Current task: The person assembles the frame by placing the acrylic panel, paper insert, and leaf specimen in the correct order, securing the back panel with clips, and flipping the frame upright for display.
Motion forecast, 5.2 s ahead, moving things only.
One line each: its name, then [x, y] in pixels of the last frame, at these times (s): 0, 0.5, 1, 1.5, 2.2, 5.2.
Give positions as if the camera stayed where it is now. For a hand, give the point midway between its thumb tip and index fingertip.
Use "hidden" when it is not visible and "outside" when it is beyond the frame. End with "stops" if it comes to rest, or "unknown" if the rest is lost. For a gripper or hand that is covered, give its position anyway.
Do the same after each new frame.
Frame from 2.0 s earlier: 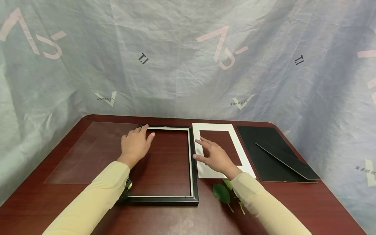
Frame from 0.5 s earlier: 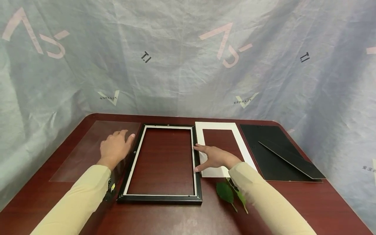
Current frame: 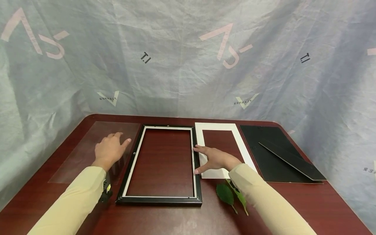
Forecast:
left hand: [127, 137] [113, 139] [98, 143] [90, 148] [77, 149] unknown

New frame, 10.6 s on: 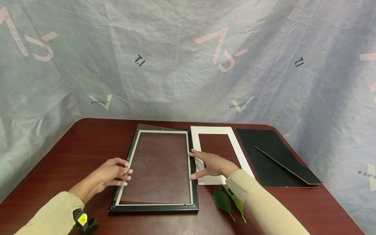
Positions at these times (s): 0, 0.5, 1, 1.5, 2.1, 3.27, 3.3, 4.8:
left hand: [129, 167] [129, 168] [129, 167] [131, 167] [131, 171] [136, 173] [136, 173] [129, 160]

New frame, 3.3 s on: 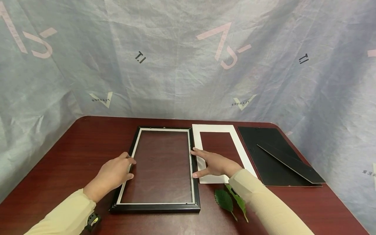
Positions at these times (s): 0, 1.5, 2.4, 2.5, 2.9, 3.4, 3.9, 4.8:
left hand: [137, 172] [130, 159] stops

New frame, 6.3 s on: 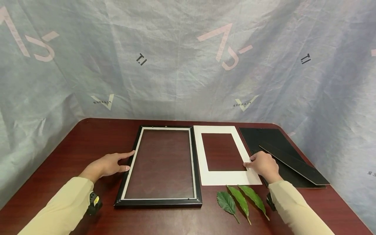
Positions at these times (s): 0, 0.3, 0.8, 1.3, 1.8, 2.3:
right hand: [249, 165] [250, 166] [251, 164] [253, 162] [252, 157] [251, 154]

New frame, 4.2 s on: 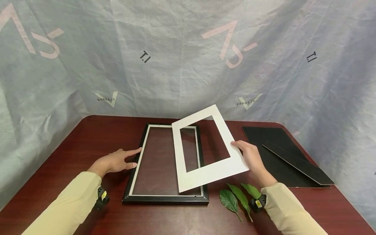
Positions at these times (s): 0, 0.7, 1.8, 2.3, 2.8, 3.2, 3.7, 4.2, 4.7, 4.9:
clear acrylic panel: [169, 158] [169, 158] [169, 158] [169, 158] [169, 158] [169, 158] [173, 157] [179, 156] stops
black picture frame: [169, 160] [169, 160] [169, 160] [169, 160] [169, 160] [169, 160] [173, 160] [179, 159] stops
white paper mat: [203, 144] [187, 150] [170, 154] [169, 154] [169, 156] [170, 156] [173, 156] [179, 155] stops
left hand: [140, 158] [140, 158] [140, 158] [140, 158] [140, 157] [140, 158] [144, 157] [150, 156] stops
right hand: [234, 143] [217, 157] [202, 166] [201, 166] [199, 171] [199, 167] [202, 163] [208, 162] [210, 157] [216, 154]

